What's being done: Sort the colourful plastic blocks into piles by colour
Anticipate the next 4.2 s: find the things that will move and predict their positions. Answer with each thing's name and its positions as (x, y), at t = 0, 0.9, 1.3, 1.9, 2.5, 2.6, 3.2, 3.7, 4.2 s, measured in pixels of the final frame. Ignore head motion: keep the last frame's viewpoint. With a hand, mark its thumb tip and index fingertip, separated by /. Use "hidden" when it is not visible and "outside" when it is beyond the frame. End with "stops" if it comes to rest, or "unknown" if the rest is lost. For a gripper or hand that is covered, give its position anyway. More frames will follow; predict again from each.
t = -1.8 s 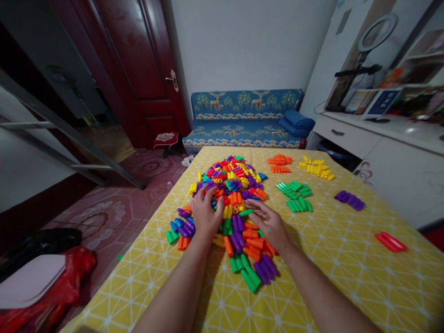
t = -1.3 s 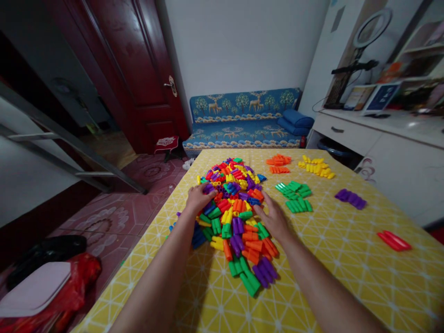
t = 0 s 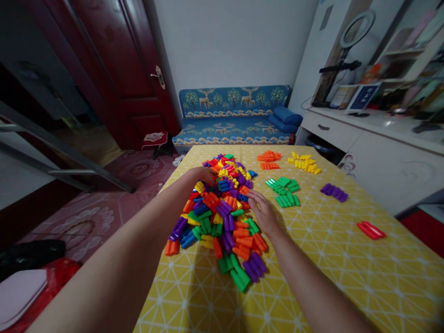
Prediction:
blue plastic block: hidden hidden (219, 187) (226, 190) (235, 197) (234, 198) (261, 195) (304, 210) (304, 210)
blue plastic block: hidden hidden hidden (228, 198) (236, 207) (238, 207) (252, 201) (302, 241) (302, 241)
blue plastic block: hidden hidden (207, 197) (214, 210) (221, 225) (227, 242) stops
yellow plastic block: hidden (203, 183) (202, 182) (217, 195) (224, 205) (224, 207) hidden hidden hidden
left hand: (211, 187)/(216, 179) (204, 191)/(209, 175) (209, 181)/(210, 175) (207, 189)/(221, 183) (219, 196)/(232, 189) (221, 196)/(232, 190) (224, 204)/(229, 200) stops
right hand: (250, 199)/(245, 195) (251, 198)/(245, 196) (251, 198)/(245, 195) (241, 205)/(242, 187) (232, 211)/(228, 200) (233, 211)/(231, 203) (259, 197)/(260, 195) (302, 208)/(308, 198) (280, 198)/(292, 183)

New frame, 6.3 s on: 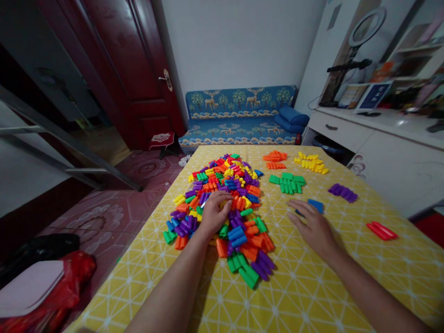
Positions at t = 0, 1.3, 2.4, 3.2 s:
bunch of purple blocks: (264, 265) (264, 265) (264, 265) (269, 214)
bunch of orange blocks: (257, 241) (235, 204) (238, 211) (238, 211)
left hand: (231, 201)/(235, 200) (220, 198)/(223, 189) stops
right hand: (289, 213)/(284, 205) (241, 202)/(234, 202) (264, 214)/(266, 215) (262, 220)/(262, 211)

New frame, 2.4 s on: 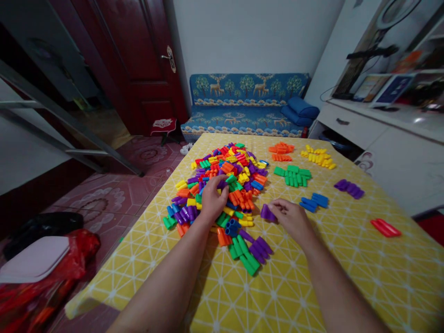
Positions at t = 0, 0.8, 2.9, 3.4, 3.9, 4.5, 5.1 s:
bunch of purple blocks: (261, 250) (273, 205) hidden (354, 196) (349, 188) (354, 190) (354, 190)
left hand: (226, 187)/(229, 178) (226, 187)/(229, 178) (226, 187)/(229, 179) (226, 187)/(229, 178) (226, 187)/(228, 179) (227, 187)/(229, 178) (243, 207)/(242, 194)

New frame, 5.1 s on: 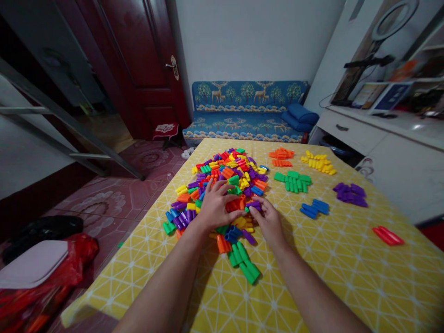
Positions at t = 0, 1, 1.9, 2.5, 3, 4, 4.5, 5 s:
bunch of orange blocks: (237, 204) (242, 197) (249, 203) (249, 204) (250, 204) (252, 205) (308, 165) (284, 157)
left hand: (243, 213)/(242, 200) (242, 194)/(238, 194) (244, 204)/(249, 209) (244, 204)/(248, 209) (245, 204)/(251, 206) (247, 203)/(252, 205) (245, 204)/(250, 199) (245, 205)/(251, 205)
right hand: (251, 206)/(252, 198) (257, 204)/(254, 201) (252, 207)/(252, 192) (251, 208)/(248, 197) (251, 208)/(248, 197) (249, 210)/(251, 194) (298, 165)/(306, 163) (290, 161)/(296, 157)

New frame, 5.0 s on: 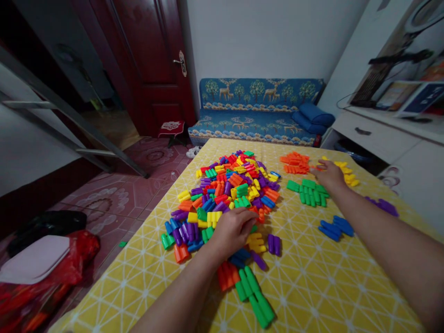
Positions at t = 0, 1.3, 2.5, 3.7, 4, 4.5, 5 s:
blue plastic block: (331, 230) (331, 230) (329, 226) (336, 250) stops
purple plastic block: (275, 244) (301, 236) (379, 223) stops
blue plastic block: (268, 202) (268, 202) (268, 202) (268, 202) (273, 214) (312, 221) (315, 230)
right hand: (306, 168)/(313, 165) (296, 239)/(292, 227) (326, 225)/(326, 217) (268, 218)/(266, 201) (273, 216)/(268, 207) (302, 220)/(300, 213) (264, 215)/(260, 203)

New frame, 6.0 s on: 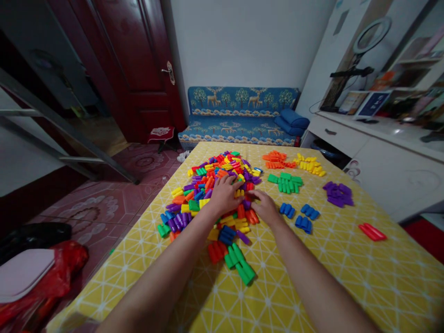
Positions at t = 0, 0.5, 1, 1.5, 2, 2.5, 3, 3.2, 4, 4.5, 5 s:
orange plastic block: (252, 216) (252, 216) (252, 216) (259, 215) (279, 178) (285, 162) stops
red plastic block: hidden hidden hidden hidden (249, 188) (249, 188) (249, 188) (249, 192) (253, 199) (253, 197) (256, 201)
orange plastic block: hidden hidden hidden hidden hidden hidden hidden hidden hidden (227, 176) (250, 192)
left hand: (243, 197)/(245, 184) (235, 193)/(240, 190) (239, 197)/(238, 196) (240, 197)/(239, 196) (240, 197)/(240, 196) (242, 197)/(240, 196) (236, 195)/(239, 194) (235, 193)/(240, 192) (226, 177)/(227, 167) (229, 180)/(229, 173) (244, 196)/(243, 189)
right hand: (252, 203)/(246, 193) (249, 202)/(245, 192) (255, 202)/(256, 204) (256, 217)/(256, 214) (273, 171)/(276, 172) (290, 137)/(283, 143) (255, 193)/(245, 184) (251, 195)/(244, 188) (249, 199)/(251, 195) (249, 197)/(251, 193) (251, 195)/(248, 187)

